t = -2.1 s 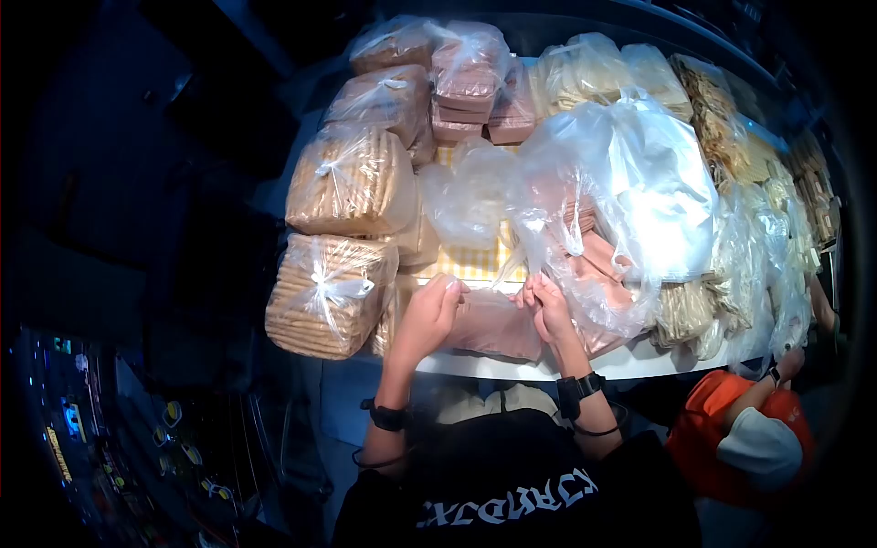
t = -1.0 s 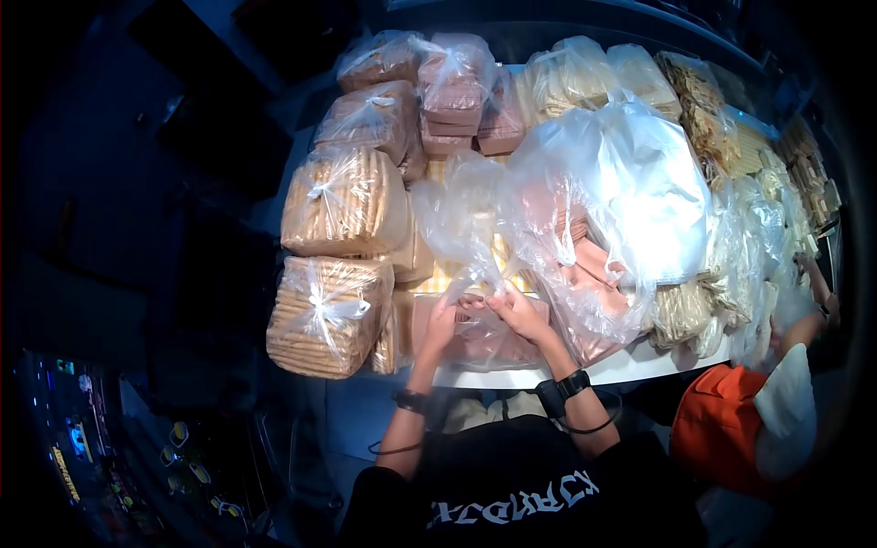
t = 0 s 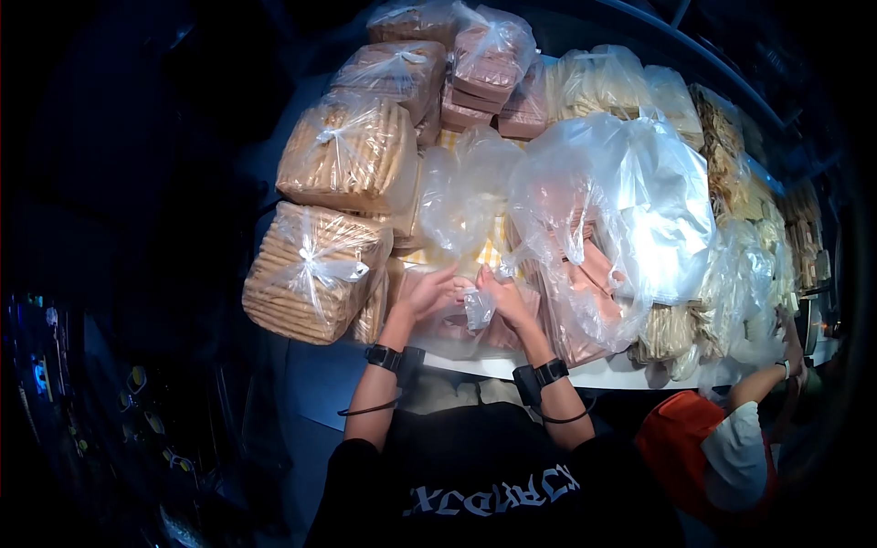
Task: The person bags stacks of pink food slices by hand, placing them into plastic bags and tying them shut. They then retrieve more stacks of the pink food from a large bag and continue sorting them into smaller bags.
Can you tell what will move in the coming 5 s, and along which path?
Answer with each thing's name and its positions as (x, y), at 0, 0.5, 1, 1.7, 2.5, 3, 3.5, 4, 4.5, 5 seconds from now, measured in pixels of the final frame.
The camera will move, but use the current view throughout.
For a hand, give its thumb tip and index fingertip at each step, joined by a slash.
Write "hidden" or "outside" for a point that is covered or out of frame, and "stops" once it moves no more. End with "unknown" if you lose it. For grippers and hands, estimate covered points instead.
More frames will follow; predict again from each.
left hand: (462, 282)/(475, 285) (460, 275)/(451, 259) (430, 274)/(434, 268) (458, 289)/(460, 289) (469, 329)/(466, 314) (471, 317)/(467, 303) (467, 304)/(461, 297) (468, 304)/(462, 300) (470, 299)/(463, 296) (429, 271)/(435, 269)
right hand: (486, 265)/(477, 287) (476, 294)/(473, 283) (503, 286)/(491, 287) (469, 307)/(472, 311) (475, 297)/(469, 309) (476, 313)/(475, 306) (478, 309)/(483, 304) (474, 307)/(475, 298) (476, 298)/(481, 293) (478, 298)/(483, 294)

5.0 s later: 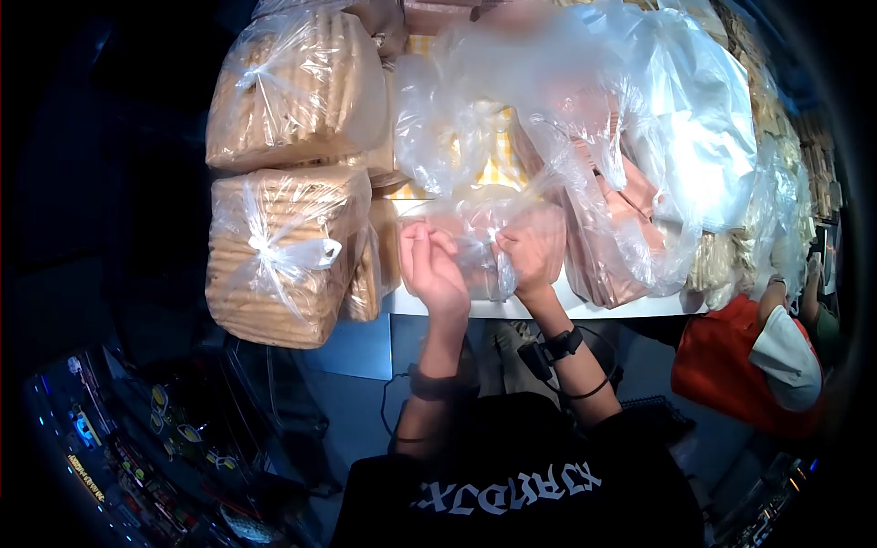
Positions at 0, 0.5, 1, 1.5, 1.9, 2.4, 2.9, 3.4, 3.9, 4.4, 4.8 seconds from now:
small clear bag of pink slices: (486, 249) (512, 242) (498, 253) (484, 264) (486, 266) (492, 264) (496, 259) (496, 259) (493, 257) (510, 247) (578, 212)
left hand: (426, 226)/(435, 222) (334, 263)/(340, 281) outside (480, 232)/(482, 225) (483, 236)/(489, 229) (482, 228)/(479, 225) (484, 239)/(479, 235) (487, 234)/(479, 226) (490, 254)/(482, 255) (581, 325)/(564, 296) (566, 253)/(501, 161)
right hand: (495, 242)/(502, 237) (496, 247)/(502, 245) (493, 249)/(506, 241) (496, 244)/(503, 238) (500, 242)/(509, 241) (517, 259)/(510, 245) (523, 250)/(521, 247) (520, 257)/(515, 257) (558, 266)/(552, 269) (554, 278)/(516, 255) (625, 231)/(594, 195)

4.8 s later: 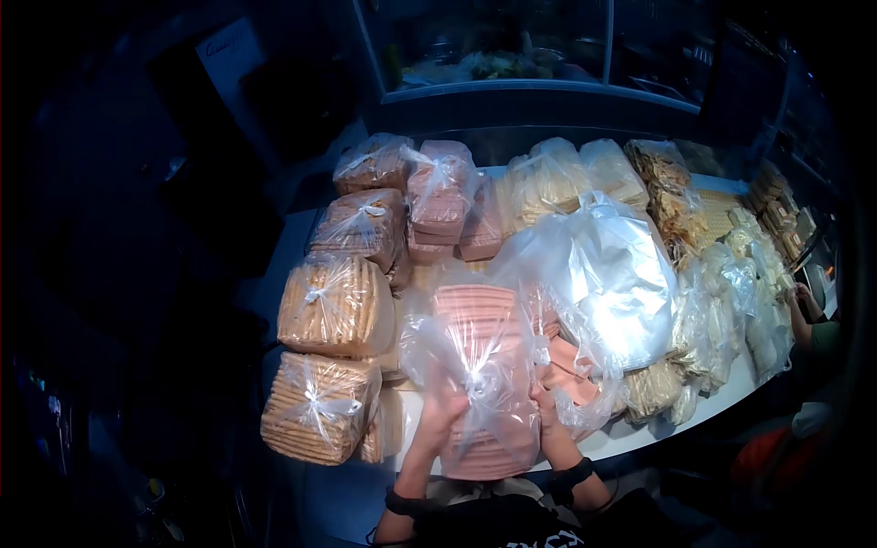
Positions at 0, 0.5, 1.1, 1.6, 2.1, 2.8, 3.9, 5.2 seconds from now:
small clear bag of pink slices: (484, 379) (530, 237) (503, 194) (494, 197) stops
empty clear plastic bag: hidden hidden hidden hidden hidden hidden (520, 430) (478, 442)
translucent flat plastic bags: hidden hidden hidden hidden hidden (568, 321) (572, 379) (498, 438)
left hand: (469, 397)/(444, 359) (501, 237)/(494, 220) (493, 192)/(483, 184) (498, 239)/(485, 225) (523, 375)/(513, 333) (428, 383)/(421, 377) (621, 324)/(609, 303) (446, 448)/(447, 437)
right hand: (529, 387)/(517, 371) (550, 237)/(547, 216) (509, 185)/(517, 178) (507, 201)/(507, 190) (569, 380)/(569, 377) (610, 368)/(608, 358) (587, 469)/(585, 469) (526, 410)/(513, 408)

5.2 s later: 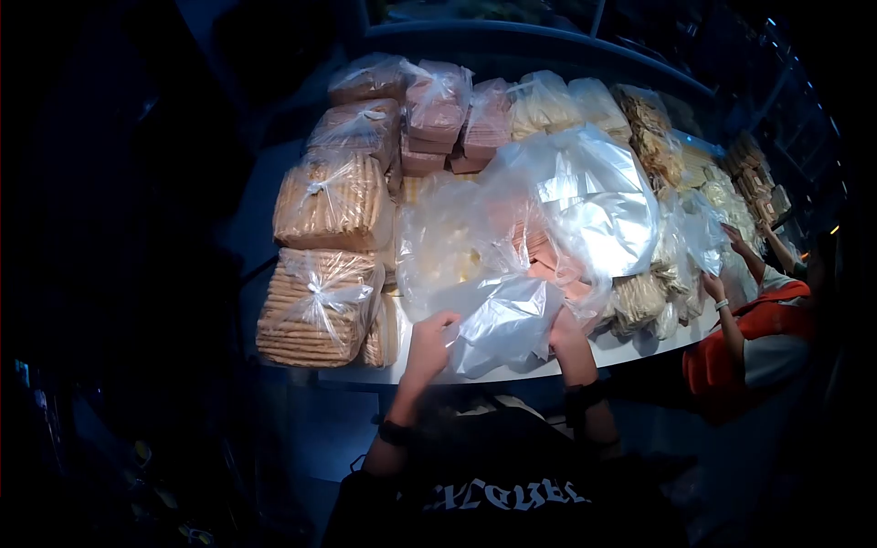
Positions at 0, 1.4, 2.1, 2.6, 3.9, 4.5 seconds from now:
empty clear plastic bag: (493, 326) (444, 314) (457, 312) (448, 295) (460, 256) (468, 279)
translucent flat plastic bags: (518, 315) (540, 294) (717, 165) (582, 163) (572, 167) (572, 167)
left hand: (463, 332)/(463, 321) (437, 292)/(442, 273) (448, 315)/(445, 308) (410, 269)/(415, 273) (463, 262)/(454, 268) (419, 310)/(424, 307)
right hand: (536, 293)/(522, 293) (590, 299)/(572, 292) (648, 170)/(659, 155) (590, 176)/(599, 170) (497, 272)/(488, 290) (529, 269)/(514, 294)

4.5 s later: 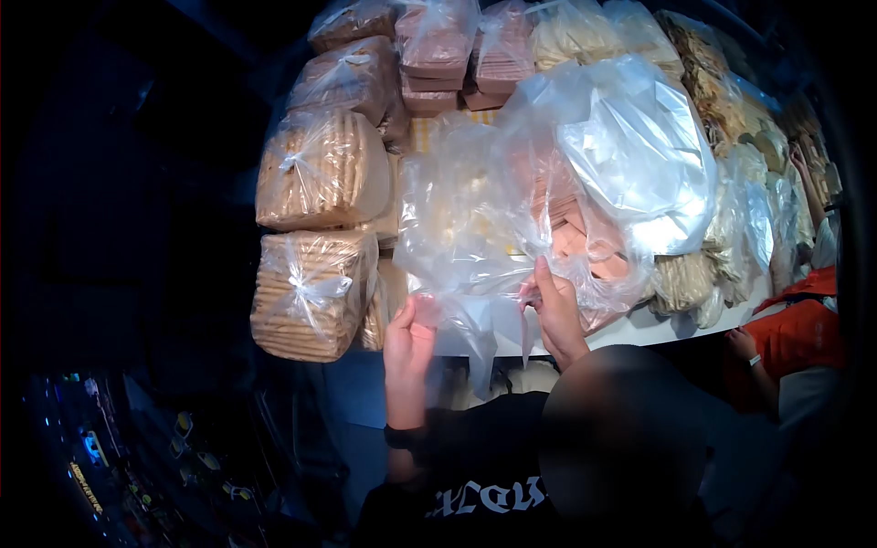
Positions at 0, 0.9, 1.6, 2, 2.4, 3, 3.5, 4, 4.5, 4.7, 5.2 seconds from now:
empty clear plastic bag: (466, 267) (458, 267) (481, 288) (472, 300) (483, 305) (481, 298) (474, 295) (479, 306) (469, 281) (461, 288) (483, 307)
left hand: (411, 301)/(416, 297) (405, 287)/(374, 246) (417, 298)/(395, 267) (462, 327)/(464, 307) (448, 332)/(443, 311) (477, 247)/(462, 227) (424, 328)/(401, 309) (431, 351)/(409, 341) (407, 291)/(394, 284) (385, 291)/(364, 284) (520, 205)/(531, 184)
right hand: (543, 262)/(521, 293) (515, 261)/(510, 262) (490, 289)/(488, 268) (491, 307)/(493, 280) (512, 324)/(513, 284) (562, 236)/(565, 226) (582, 239)/(594, 210) (590, 272)/(596, 265) (600, 268)/(610, 253) (606, 243)/(614, 222) (594, 188)/(595, 176)

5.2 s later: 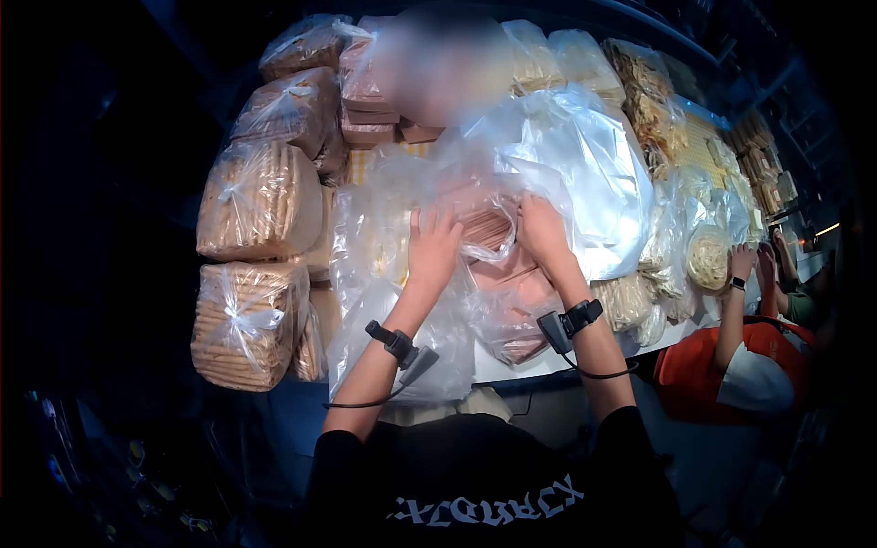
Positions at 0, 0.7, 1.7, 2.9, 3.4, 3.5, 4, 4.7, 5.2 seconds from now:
empty clear plastic bag: (411, 342) (411, 342) (377, 342) (304, 386) (304, 386) (304, 386) (304, 386) (304, 386) (354, 331)
large clear bag of pink slices: (507, 267) (496, 249) (471, 269) stops
stack of pink slices: hidden (465, 204) (469, 212) (464, 288) (375, 345) (373, 355) (373, 363) (398, 360) (389, 363)
left hand: (446, 238)/(456, 216) (409, 156)/(401, 144) (332, 377)/(326, 366) (461, 367)/(403, 304) (378, 381)/(386, 340) (361, 378)/(375, 341) (345, 379)/(374, 348) (373, 357)/(368, 325) (338, 379)/(331, 380)
right hand: (521, 218)/(522, 207) (489, 231)/(460, 194) (485, 243)/(479, 222) (461, 323)/(477, 244) (405, 326)/(398, 301) (400, 326)/(391, 314) (411, 330)/(402, 329) (403, 356)/(393, 325) (401, 331)/(371, 345)

